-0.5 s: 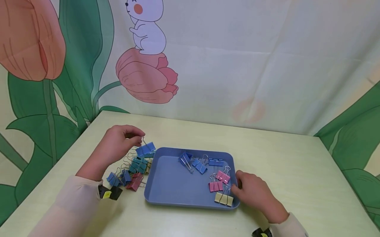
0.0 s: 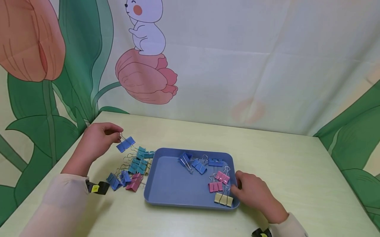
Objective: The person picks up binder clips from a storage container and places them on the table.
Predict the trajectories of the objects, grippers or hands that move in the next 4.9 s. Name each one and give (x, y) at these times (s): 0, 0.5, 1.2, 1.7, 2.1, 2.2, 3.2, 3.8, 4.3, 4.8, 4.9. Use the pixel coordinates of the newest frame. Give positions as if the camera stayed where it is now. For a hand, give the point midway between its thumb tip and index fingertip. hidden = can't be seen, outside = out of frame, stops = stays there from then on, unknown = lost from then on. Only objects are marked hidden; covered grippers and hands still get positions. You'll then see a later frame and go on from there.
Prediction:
blue binder clip: (125, 144) (120, 149) (129, 155) (130, 157) (130, 157) (130, 157) hidden hidden (130, 158) stops
left hand: (125, 131) (121, 135) (128, 141) (129, 144) (130, 144) (130, 144) (150, 137) (171, 141) (185, 144) (190, 152) (190, 152)

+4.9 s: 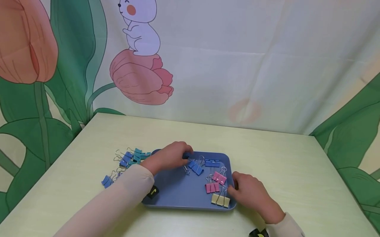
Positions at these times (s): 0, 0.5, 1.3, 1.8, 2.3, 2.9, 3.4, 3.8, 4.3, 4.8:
blue binder clip: (186, 158) (185, 159) (183, 156) (178, 150) (163, 148) (136, 147) (119, 153) (107, 159) (105, 165) (110, 168)
left hand: (187, 153) (185, 156) (184, 154) (181, 151) (167, 148) (141, 144) (123, 145) (112, 150) (110, 155) (114, 156)

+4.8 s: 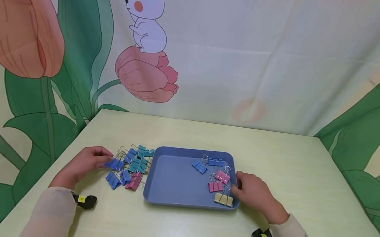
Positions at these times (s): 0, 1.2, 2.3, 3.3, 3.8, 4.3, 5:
left hand: (118, 153) (119, 150) (147, 140) (184, 141) (196, 146) (203, 150) (201, 154)

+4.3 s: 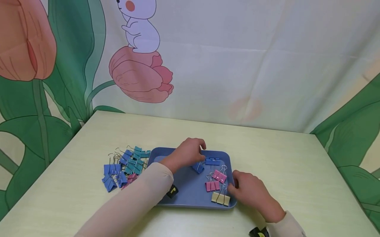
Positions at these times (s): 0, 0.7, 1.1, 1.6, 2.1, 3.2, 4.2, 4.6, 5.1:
blue binder clip: (198, 168) (199, 169) (196, 168) (188, 157) (161, 145) (117, 168) (124, 171) stops
left hand: (199, 150) (198, 154) (194, 153) (185, 146) (159, 138) (127, 152) (127, 151) (134, 151) (146, 152)

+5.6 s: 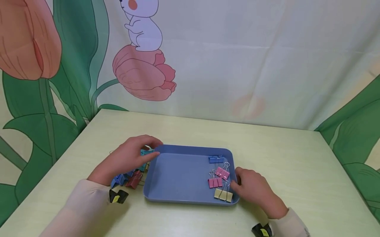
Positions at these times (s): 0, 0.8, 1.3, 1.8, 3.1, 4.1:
pink binder clip: (216, 182) (216, 182) (216, 182) (216, 182) (215, 184) (210, 172)
left hand: (160, 147) (181, 146) (193, 147) (201, 151) (213, 167) (207, 159)

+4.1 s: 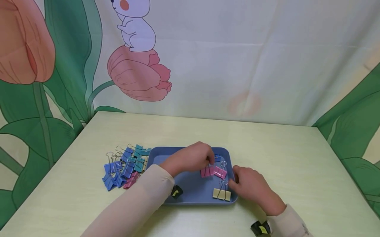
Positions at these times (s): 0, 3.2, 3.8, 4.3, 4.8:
pink binder clip: (207, 171) (126, 153) (129, 153) hidden hidden
left hand: (204, 158) (128, 141) (132, 140) (145, 140) (157, 142)

